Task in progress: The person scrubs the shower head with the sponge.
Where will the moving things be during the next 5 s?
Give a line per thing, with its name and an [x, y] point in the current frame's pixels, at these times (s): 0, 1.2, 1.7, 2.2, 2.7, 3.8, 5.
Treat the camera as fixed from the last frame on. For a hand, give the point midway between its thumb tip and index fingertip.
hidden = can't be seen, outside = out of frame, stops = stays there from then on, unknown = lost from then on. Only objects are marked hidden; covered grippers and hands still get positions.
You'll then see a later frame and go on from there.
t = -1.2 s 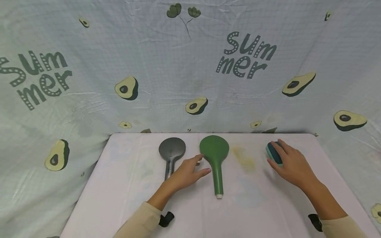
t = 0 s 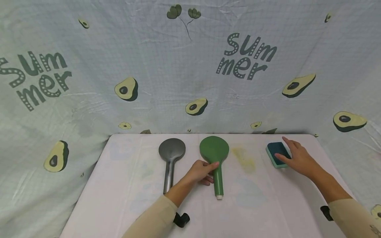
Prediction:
green shower head: [215, 157] [213, 156] [213, 151] [207, 141] [206, 135] [211, 132] [211, 132]
blue and mint sponge: [277, 154] [276, 154] [277, 153] [276, 150] [259, 136] [207, 137] [204, 145]
left hand: [213, 166] [216, 164] [214, 162] [208, 155] [206, 155] [209, 154] [209, 156]
right hand: [277, 146] [271, 153] [271, 151] [273, 148] [255, 137] [205, 143] [205, 151]

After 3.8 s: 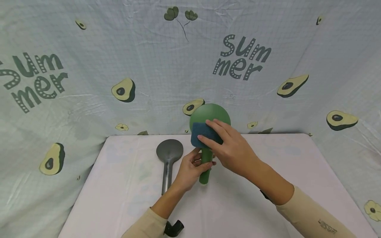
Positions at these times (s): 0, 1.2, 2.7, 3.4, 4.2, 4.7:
blue and mint sponge: [206, 135] [204, 143] [215, 108] [206, 138] [209, 143] [229, 106]
left hand: [207, 154] [207, 156] [209, 156] [208, 153] [202, 148] [199, 148]
right hand: [203, 143] [203, 151] [211, 117] [205, 145] [207, 150] [225, 113]

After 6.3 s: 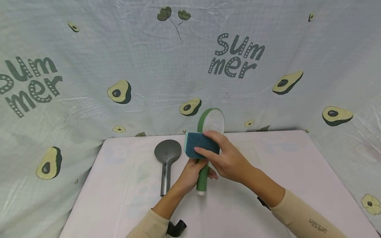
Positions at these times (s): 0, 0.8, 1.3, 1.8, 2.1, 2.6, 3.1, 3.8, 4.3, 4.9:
green shower head: [209, 133] [213, 137] [209, 136] [204, 130] [206, 130] [205, 131] [203, 129] [201, 126] [204, 131] [198, 129]
blue and mint sponge: [201, 145] [208, 128] [209, 119] [200, 135] [203, 124] [204, 114] [202, 125] [202, 134] [220, 109] [208, 135]
left hand: [207, 153] [210, 152] [207, 149] [202, 147] [203, 146] [204, 146] [201, 145] [199, 145] [200, 148] [196, 147]
right hand: [201, 151] [206, 136] [207, 129] [200, 141] [202, 131] [202, 123] [201, 133] [200, 142] [217, 118] [206, 143]

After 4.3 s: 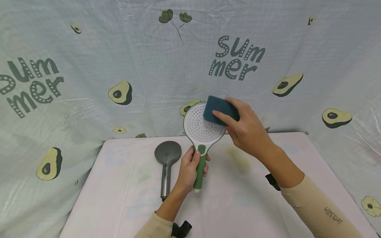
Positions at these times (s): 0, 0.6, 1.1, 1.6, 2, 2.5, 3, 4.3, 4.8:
green shower head: [204, 133] [198, 131] [199, 132] [195, 130] [199, 133] [194, 128] [197, 134] [209, 142] [209, 142]
blue and mint sponge: [220, 111] [208, 137] [219, 104] [205, 135] [219, 101] [205, 142] [215, 104] [223, 111] [231, 113]
right hand: [217, 121] [206, 145] [215, 114] [203, 143] [215, 112] [204, 148] [214, 110] [224, 115] [229, 120]

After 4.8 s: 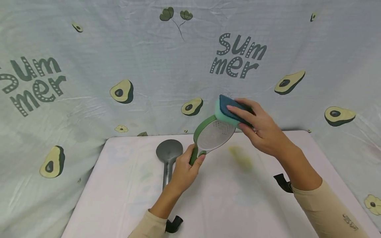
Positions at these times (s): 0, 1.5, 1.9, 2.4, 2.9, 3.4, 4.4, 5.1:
green shower head: [210, 140] [214, 130] [201, 137] [197, 134] [197, 135] [195, 128] [198, 126] [197, 129]
blue and mint sponge: [232, 111] [204, 146] [220, 138] [243, 134] [219, 140] [210, 148] [209, 135] [206, 148]
left hand: [201, 151] [201, 153] [199, 146] [192, 141] [192, 139] [189, 128] stops
right hand: [231, 118] [203, 154] [215, 146] [240, 141] [215, 146] [207, 154] [209, 141] [206, 153]

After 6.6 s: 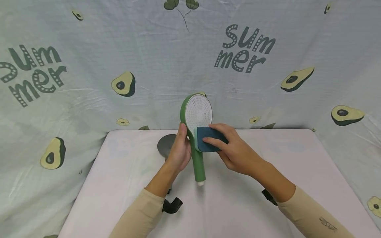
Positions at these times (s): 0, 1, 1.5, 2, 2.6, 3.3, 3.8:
green shower head: [196, 126] [189, 123] [186, 121] [187, 124] [191, 123] [190, 122] [185, 123]
blue and mint sponge: [211, 139] [203, 147] [208, 154] [209, 172] [206, 141] [208, 140] [218, 170]
left hand: [185, 117] [178, 114] [174, 113] [178, 119] [183, 121] [181, 118] [176, 119]
right hand: [208, 146] [203, 157] [206, 163] [207, 177] [205, 148] [205, 147] [215, 175]

